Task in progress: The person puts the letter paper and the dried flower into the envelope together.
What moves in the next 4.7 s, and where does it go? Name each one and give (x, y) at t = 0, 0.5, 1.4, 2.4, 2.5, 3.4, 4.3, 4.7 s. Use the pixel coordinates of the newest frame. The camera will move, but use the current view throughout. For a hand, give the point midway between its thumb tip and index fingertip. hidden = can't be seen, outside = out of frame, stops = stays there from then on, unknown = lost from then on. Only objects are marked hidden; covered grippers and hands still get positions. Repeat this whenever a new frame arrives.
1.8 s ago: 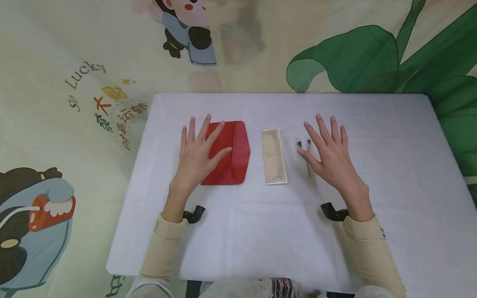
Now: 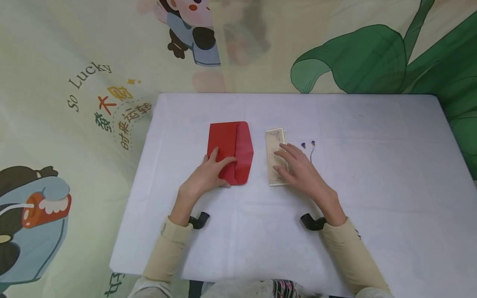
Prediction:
right hand: (274, 161) (244, 163) (239, 164) (245, 164) (251, 161) (278, 154) (284, 154) (285, 158)

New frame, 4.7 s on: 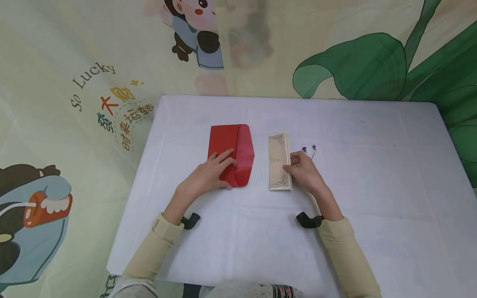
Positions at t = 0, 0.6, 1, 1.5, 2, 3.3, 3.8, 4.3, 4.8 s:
folded cream letter paper: (279, 161) (277, 160) (270, 158) (257, 155) (249, 154) (241, 155) (237, 156) (235, 159) (235, 167)
right hand: (285, 162) (283, 161) (275, 159) (262, 157) (253, 155) (243, 155) (237, 156) (234, 158) (242, 161)

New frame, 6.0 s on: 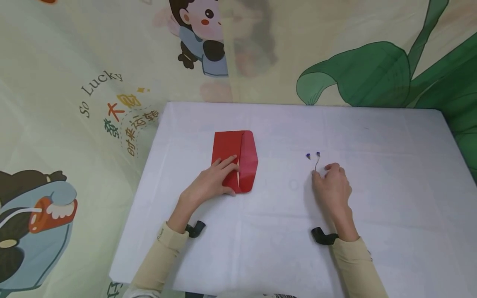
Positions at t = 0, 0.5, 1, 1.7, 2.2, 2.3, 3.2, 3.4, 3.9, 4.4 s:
dried flower stem: (316, 167) (316, 166) (318, 167) (324, 172) (319, 173) (315, 173) (292, 170) (286, 169) (273, 167) (261, 166)
right hand: (322, 171) (319, 171) (320, 172) (325, 176) (318, 176) (316, 175) (293, 169) (287, 168) (272, 166) (260, 163)

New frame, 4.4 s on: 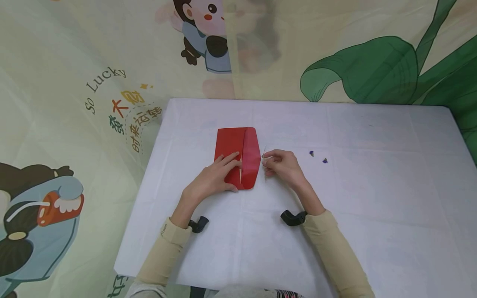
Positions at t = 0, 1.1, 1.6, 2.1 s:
dried flower stem: (264, 163) (241, 163) hidden hidden
right hand: (262, 160) (240, 157) (241, 156) (247, 155)

